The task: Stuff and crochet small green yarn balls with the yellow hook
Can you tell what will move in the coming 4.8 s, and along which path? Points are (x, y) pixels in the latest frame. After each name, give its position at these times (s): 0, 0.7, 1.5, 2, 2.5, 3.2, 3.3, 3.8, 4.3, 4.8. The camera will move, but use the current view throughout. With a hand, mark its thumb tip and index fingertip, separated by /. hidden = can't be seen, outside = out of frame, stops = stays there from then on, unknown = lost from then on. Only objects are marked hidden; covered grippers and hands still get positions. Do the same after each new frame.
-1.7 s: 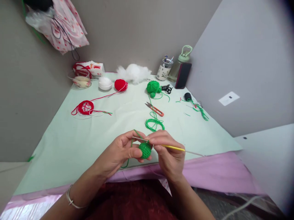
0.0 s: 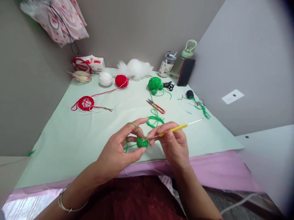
small green crocheted ball: (142, 143) (140, 143) (143, 145) (141, 146) (146, 145) (145, 146) (147, 147) (141, 147) (147, 140) (187, 153)
yellow-handled crochet hook: (174, 130) (182, 142) (182, 159) (181, 137) (175, 143) (168, 171) (181, 159) (184, 136) (167, 142) (187, 139)
left hand: (146, 147)/(148, 123) (142, 146)/(148, 140) (147, 146)/(147, 124) (145, 154)/(147, 135) (147, 145)/(150, 133) (147, 142)/(149, 125) (146, 144)/(150, 125) (143, 147)/(152, 133) (156, 144)/(150, 120) (93, 115)/(97, 118)
right hand: (167, 131)/(158, 134) (159, 144)/(149, 145) (160, 150)/(152, 146) (169, 138)/(164, 138) (159, 139)/(154, 138) (152, 146)/(147, 143) (157, 146)/(151, 142) (174, 136)/(167, 137) (153, 139)/(149, 137) (189, 142)/(185, 148)

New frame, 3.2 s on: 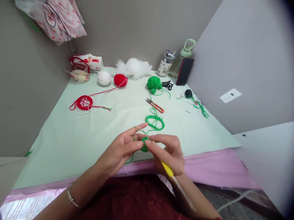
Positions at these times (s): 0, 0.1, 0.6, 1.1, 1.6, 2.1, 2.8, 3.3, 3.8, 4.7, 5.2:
small green crocheted ball: (145, 145) (147, 146) (140, 146) (147, 138) (186, 152) (162, 148) (151, 136) (146, 138) (145, 139) (139, 134) (141, 139)
yellow-handled crochet hook: (167, 169) (180, 157) (183, 135) (167, 141) (186, 137) (170, 132) (174, 140) (169, 145) (168, 152) (173, 140) (173, 131)
loose coil of green yarn: (155, 123) (155, 123) (155, 123) (155, 123) (155, 121) (123, 118) (124, 121) stops
left hand: (147, 141)/(148, 124) (146, 143)/(150, 124) (142, 146)/(151, 132) (155, 143)/(149, 119) (92, 114)/(97, 117) (138, 111)/(131, 135) (148, 138)/(143, 120) (151, 144)/(147, 125) (148, 141)/(137, 111) (145, 140)/(136, 111) (147, 146)/(141, 117)
right hand: (152, 145)/(146, 142) (156, 144)/(151, 140) (173, 134)/(166, 136) (152, 138)/(149, 136) (188, 141)/(184, 146) (166, 135)/(163, 136) (156, 132)/(156, 130) (151, 132)/(150, 131) (152, 137)/(153, 134) (159, 133)/(154, 132) (166, 131)/(158, 133)

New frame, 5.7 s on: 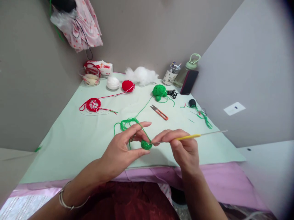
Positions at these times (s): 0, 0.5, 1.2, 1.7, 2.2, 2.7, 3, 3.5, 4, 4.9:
small green crocheted ball: (146, 145) (146, 142) (149, 145) (144, 149) (136, 157) (142, 142) (145, 147) (144, 151) (142, 149) (139, 148)
yellow-handled crochet hook: (187, 137) (181, 163) (186, 169) (187, 143) (180, 148) (156, 172) (178, 155) (174, 139) (172, 139) (174, 143)
left hand: (150, 149)/(150, 124) (150, 145)/(150, 123) (154, 145)/(151, 124) (146, 155)/(152, 130) (131, 165)/(151, 156) (146, 145)/(146, 126) (146, 145)/(148, 128) (145, 153)/(149, 131) (149, 154)/(145, 129) (142, 151)/(143, 144)
right hand: (172, 140)/(163, 142) (160, 147)/(151, 149) (163, 151)/(157, 149) (171, 144)/(166, 144) (166, 151)/(161, 151) (148, 149)/(141, 145) (159, 144)/(153, 142) (164, 141)/(157, 143) (161, 139)/(155, 141) (157, 145)/(148, 147)

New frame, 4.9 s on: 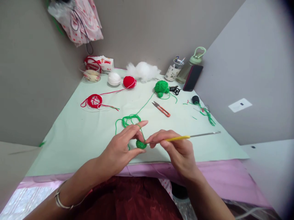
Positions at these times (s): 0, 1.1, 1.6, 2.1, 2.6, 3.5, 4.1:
small green crocheted ball: (141, 144) (145, 138) (143, 141) (142, 145) (144, 145) (146, 144) (142, 146)
yellow-handled crochet hook: (177, 139) (158, 170) (188, 151) (175, 134) (175, 138) (178, 142) (179, 133)
left hand: (144, 147)/(145, 140) (149, 140)/(140, 116) (147, 146)/(146, 119) (145, 146)/(150, 126) (145, 142)/(147, 124) (151, 150)/(147, 122) (149, 153)/(148, 127)
right hand: (159, 141)/(150, 143) (151, 148)/(142, 144) (165, 145)/(159, 142) (165, 136)/(157, 137) (161, 137)/(155, 137) (162, 140)/(155, 139) (167, 137)/(159, 141)

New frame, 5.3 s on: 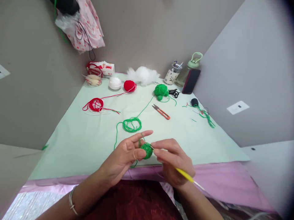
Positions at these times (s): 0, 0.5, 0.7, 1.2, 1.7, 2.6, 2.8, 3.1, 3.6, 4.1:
small green crocheted ball: (147, 151) (144, 152) (142, 154) (146, 148) (145, 150) (143, 144) (146, 146) (144, 148) (141, 147) (141, 156)
yellow-handled crochet hook: (184, 174) (186, 143) (184, 142) (177, 148) (177, 137) (174, 177) (161, 180) (187, 166) (189, 155) (179, 142)
left hand: (150, 150)/(152, 132) (147, 144)/(153, 136) (143, 142)/(155, 139) (154, 153)/(149, 129) (153, 156)/(148, 130) (146, 145)/(142, 127) (150, 145)/(145, 127) (150, 151)/(148, 128) (148, 151)/(144, 127) (143, 143)/(153, 138)
right hand: (158, 157)/(155, 152) (174, 144)/(168, 144) (174, 143)/(168, 144) (161, 145)/(154, 144) (167, 139)/(160, 143) (154, 156)/(147, 151) (152, 156)/(144, 154) (164, 155)/(160, 151) (166, 152)/(160, 150) (169, 145)/(163, 145)

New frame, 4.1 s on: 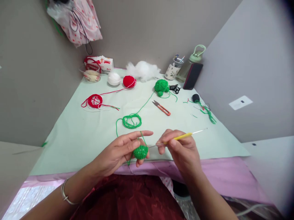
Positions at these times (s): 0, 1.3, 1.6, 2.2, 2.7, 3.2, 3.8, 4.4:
small green crocheted ball: (141, 152) (147, 147) (147, 148) (143, 147) (144, 148) (143, 146) (143, 143) (146, 143)
yellow-handled crochet hook: (180, 137) (182, 150) (179, 148) (185, 138) (188, 138) (186, 139) (175, 184) (161, 178)
left hand: (142, 139)/(153, 134) (154, 155)/(152, 128) (156, 156)/(150, 127) (154, 155)/(151, 126) (155, 156)/(153, 128) (153, 153)/(151, 126) (150, 144)/(147, 126) (149, 144)/(144, 124)
right hand: (169, 140)/(163, 141) (160, 145)/(154, 144) (161, 144)/(155, 142) (168, 142)/(160, 144) (172, 142)/(164, 145) (168, 142)/(159, 143) (153, 157)/(146, 148) (150, 154)/(143, 154)

